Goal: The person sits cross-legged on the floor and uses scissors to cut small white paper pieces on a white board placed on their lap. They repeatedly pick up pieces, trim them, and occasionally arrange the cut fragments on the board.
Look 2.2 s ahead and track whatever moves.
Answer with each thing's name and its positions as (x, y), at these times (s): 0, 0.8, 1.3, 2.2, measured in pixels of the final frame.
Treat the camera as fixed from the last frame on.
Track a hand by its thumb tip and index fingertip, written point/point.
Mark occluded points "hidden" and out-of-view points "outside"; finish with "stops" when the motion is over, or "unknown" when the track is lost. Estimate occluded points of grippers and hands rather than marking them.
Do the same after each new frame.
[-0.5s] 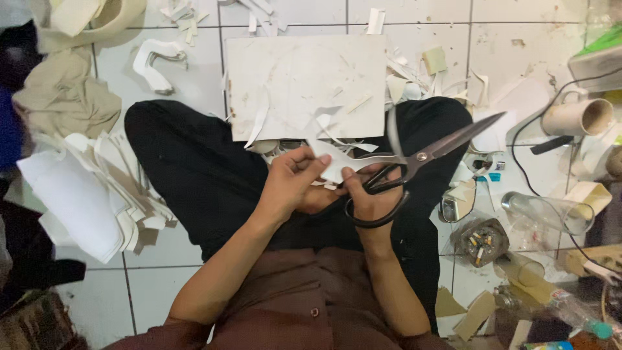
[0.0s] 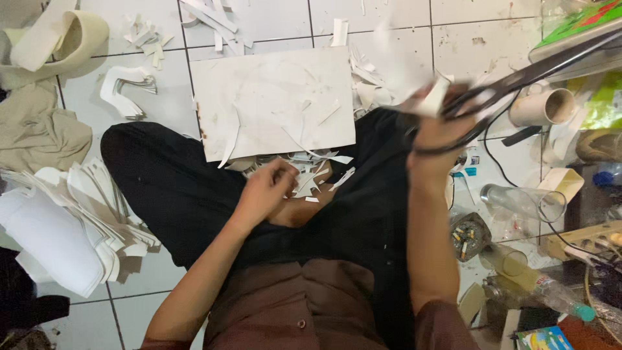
large black-handled scissors: (501, 89) (381, 202) (354, 194) hidden
curved white paper cutout: (430, 99) (426, 23) stops
small white paper piece: hidden hidden (287, 189) (308, 164)
left hand: (294, 171)/(296, 174) (293, 186)/(280, 173) (281, 200)/(277, 192) (276, 175)/(286, 162)
right hand: (417, 83)/(442, 88) (376, 225)/(395, 218) (351, 205)/(364, 200) (316, 168)/(324, 143)

